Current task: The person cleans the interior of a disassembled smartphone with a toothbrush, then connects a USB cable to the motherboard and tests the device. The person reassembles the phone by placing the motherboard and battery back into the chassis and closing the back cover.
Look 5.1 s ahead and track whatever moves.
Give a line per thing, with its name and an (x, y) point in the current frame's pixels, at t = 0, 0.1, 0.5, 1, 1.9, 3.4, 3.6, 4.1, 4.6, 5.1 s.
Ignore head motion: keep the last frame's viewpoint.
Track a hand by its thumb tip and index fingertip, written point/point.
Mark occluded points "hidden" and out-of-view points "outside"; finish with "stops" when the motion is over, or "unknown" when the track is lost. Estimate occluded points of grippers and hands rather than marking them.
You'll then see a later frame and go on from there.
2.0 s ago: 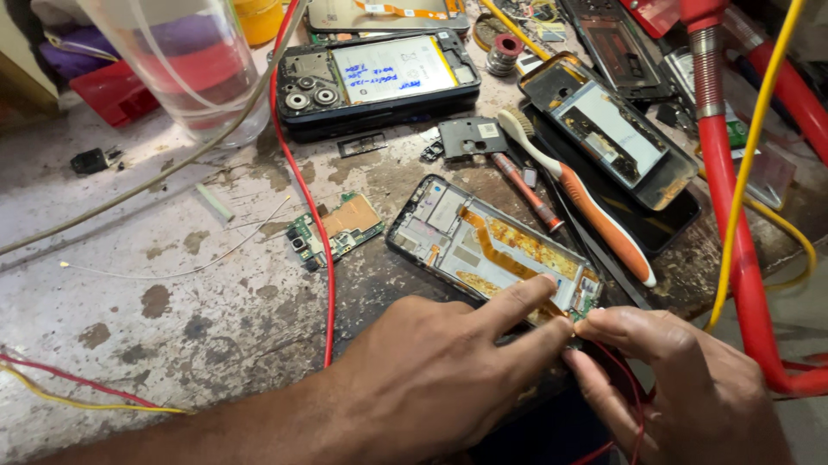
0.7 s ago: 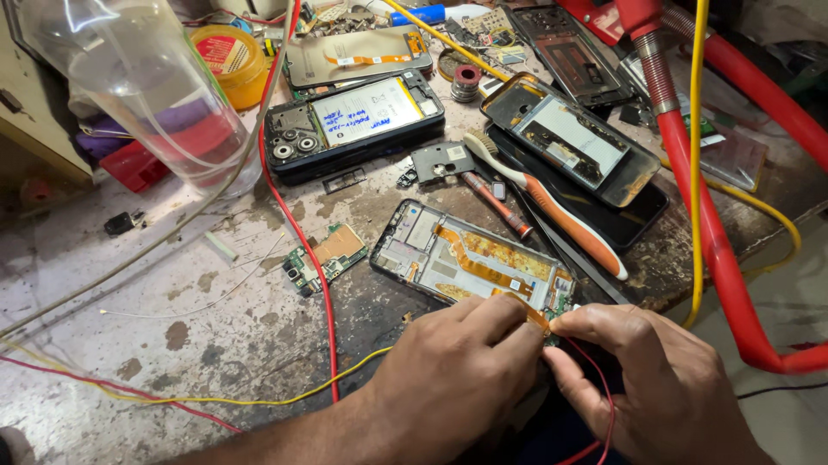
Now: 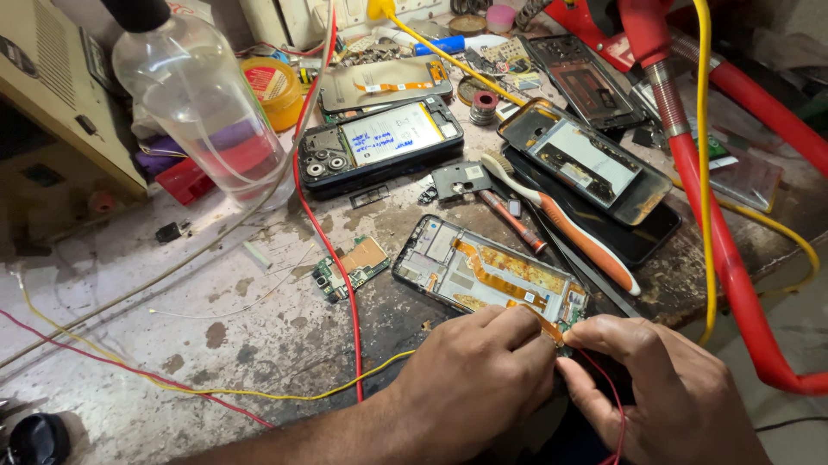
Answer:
opened phone chassis: (489, 274) (491, 275) (500, 272) (500, 268) (495, 271) (488, 271) (486, 268) (471, 248) stops
thin red test lead: (615, 394) (614, 389) (139, 361) (154, 346) (135, 357) (612, 397) (610, 395) (583, 379) stops
thin yellow test lead: (252, 394) (256, 393) (243, 388) (244, 386) (237, 390) (228, 390) (230, 390) (131, 385) (125, 388) (123, 392)
orange flex cable: (499, 283) (500, 284) (506, 282) (506, 279) (505, 281) (496, 282) (493, 277) (473, 256) stops
left hand: (546, 380)/(537, 361) (545, 384)/(536, 365) (551, 365)/(532, 356) (544, 353)/(531, 342) (546, 362)/(531, 352) (535, 375)/(528, 351) (535, 372)/(527, 345) (518, 330)/(502, 319) (517, 324)/(499, 316) (517, 323)/(506, 314)
right hand: (566, 370)/(595, 332) (573, 369)/(602, 334) (570, 337)/(601, 309) (570, 338)/(589, 308) (575, 350)/(598, 318) (561, 364)/(590, 325) (555, 359)/(585, 320) (535, 332)/(557, 301) (529, 328)/(559, 297) (529, 329)/(565, 299)

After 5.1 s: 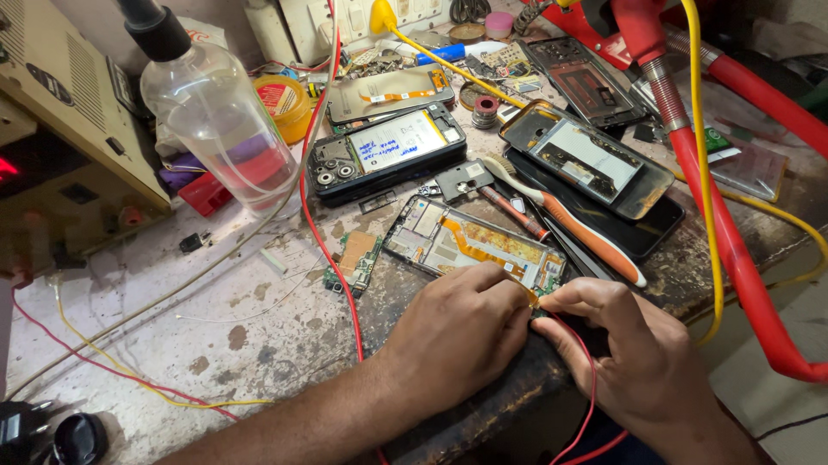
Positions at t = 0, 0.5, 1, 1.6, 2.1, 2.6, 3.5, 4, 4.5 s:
green phone motherboard: (353, 262) (353, 262) (353, 262) (353, 262) (363, 258) (364, 259) (431, 216) stops
thin red test lead: (591, 369) (592, 369) (603, 387) (94, 382) (62, 354) stops
thin yellow test lead: (155, 390) (158, 389) (43, 383) stops
orange flex cable: (480, 254) (481, 254) (490, 262) (490, 262) (478, 259) (459, 226) (469, 230) stops
left hand: (525, 320)/(514, 311) (526, 321)/(514, 316) (472, 264)/(467, 262) (459, 442)/(461, 432) (392, 280)/(343, 234) (383, 277)/(357, 255) (429, 220)/(428, 188) (421, 209)/(425, 181) (432, 215)/(433, 190)
right hand: (538, 326)/(572, 295) (542, 329)/(576, 291) (548, 325)/(564, 312) (527, 373)/(519, 378) (509, 294)/(514, 256) (466, 258)/(472, 219) (482, 253)/(485, 209) (486, 255)/(498, 215) (486, 254)/(495, 210)

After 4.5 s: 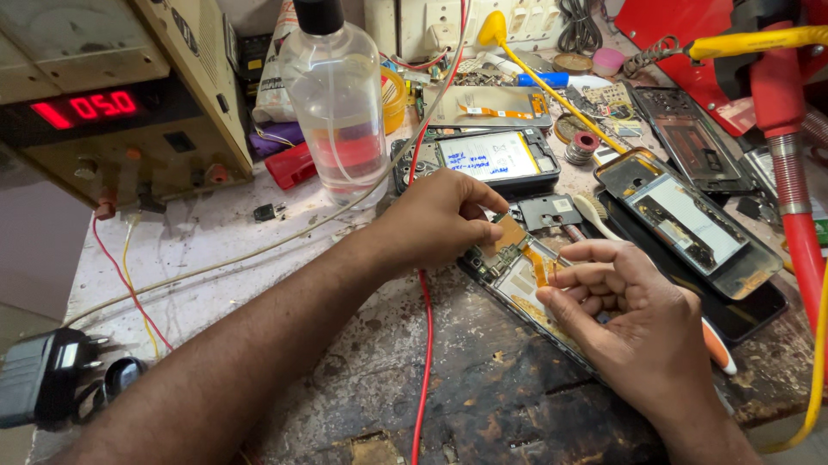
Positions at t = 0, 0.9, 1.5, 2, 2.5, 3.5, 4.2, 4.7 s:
orange flex cable: (538, 267) (540, 268) (539, 266) (540, 265) (533, 262) (531, 272) (530, 273) (530, 282)
left hand: (497, 238)/(501, 213) (498, 245)/(498, 210) (481, 243)/(508, 204) (495, 259)/(514, 209) (496, 266)/(503, 247) (504, 264)/(510, 249) stops
right hand: (549, 293)/(569, 250) (545, 294)/(562, 256) (543, 292)/(561, 257) (549, 287)/(564, 249) (537, 297)/(547, 278) (537, 290)/(529, 266) (534, 289)/(522, 267) (546, 287)/(518, 265)

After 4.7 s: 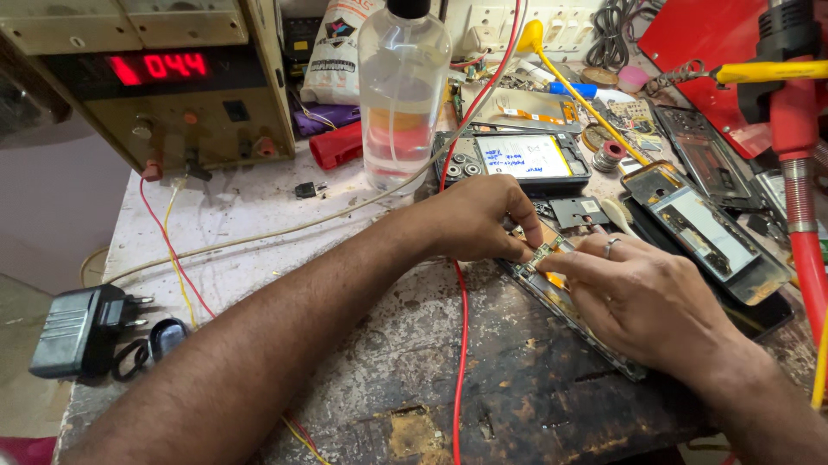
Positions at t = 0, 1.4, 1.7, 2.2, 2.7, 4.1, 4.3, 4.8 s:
opened phone chassis: (554, 294) (554, 294) (564, 282) (562, 278) (554, 273) (588, 288) (586, 280) (599, 279)
left hand: (524, 261)/(532, 245) (525, 262)/(532, 248) (518, 268)/(531, 248) (510, 282)/(532, 249) (503, 271)/(539, 237) (512, 249)/(496, 243) (506, 246)/(496, 241) (512, 249)/(494, 239)
right hand: (569, 284)/(543, 262) (584, 305)/(573, 283) (571, 325)/(557, 295) (552, 312)/(557, 297) (560, 306)/(566, 298) (536, 312)/(549, 292) (535, 313)/(548, 293) (543, 307)/(552, 297)

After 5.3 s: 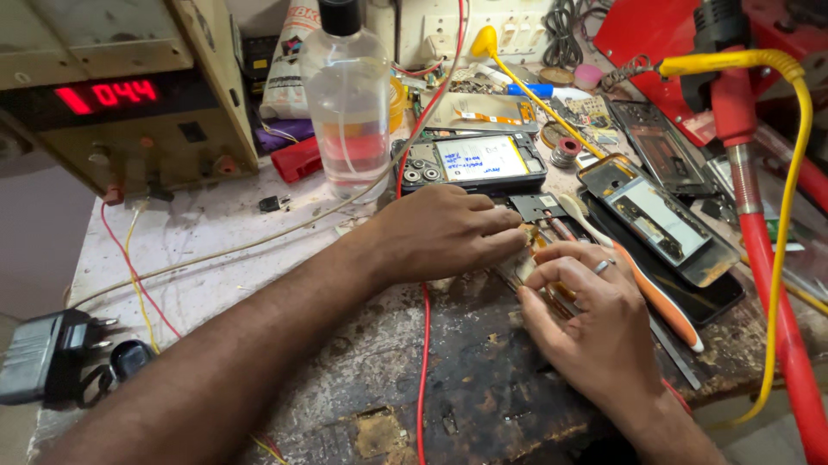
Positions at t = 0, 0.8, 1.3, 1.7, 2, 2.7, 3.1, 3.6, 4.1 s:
opened phone chassis: (543, 278) (545, 304) stops
green phone motherboard: (528, 238) (536, 224) (541, 216) (537, 216) (537, 216) (531, 233) stops
orange flex cable: (516, 270) (516, 270) (516, 270) (530, 260) (541, 252) (548, 265) (549, 266) (547, 272) (549, 274)
left hand: (494, 255)/(517, 236) (518, 260)/(575, 234) (537, 234)/(554, 195) (530, 236)/(553, 186) (532, 244)/(557, 184) (534, 256)/(565, 212) (540, 257)/(562, 220) (541, 264)/(563, 219) (545, 268)/(562, 233)
right hand: (527, 293)/(536, 282) (531, 251)/(541, 228) (567, 242)/(583, 215) (500, 280)/(521, 260) (544, 274)/(545, 255) (566, 268)/(561, 262) (569, 266)/(565, 265) (564, 269)/(561, 265) (562, 269)/(561, 270)

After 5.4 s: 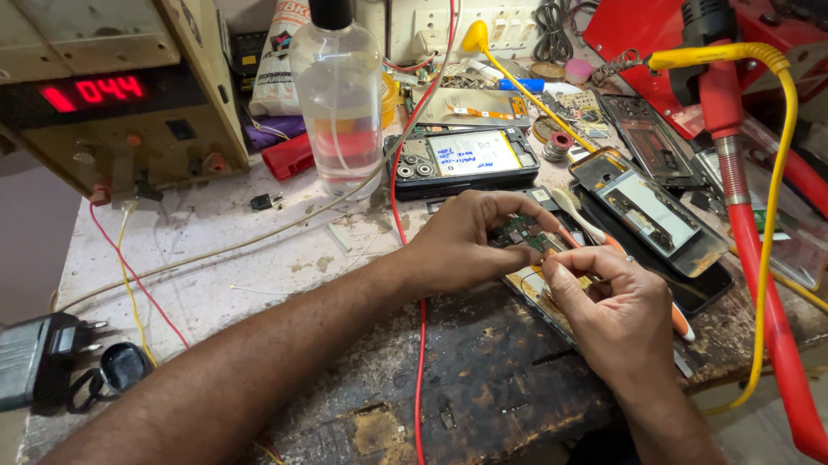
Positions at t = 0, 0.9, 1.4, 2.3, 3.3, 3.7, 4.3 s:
right hand: (551, 267)/(550, 267) (552, 274)/(555, 272) (554, 273)/(552, 272) (549, 278)/(553, 274) (551, 275)/(553, 274) (548, 274)/(553, 271) (571, 261)/(567, 252)

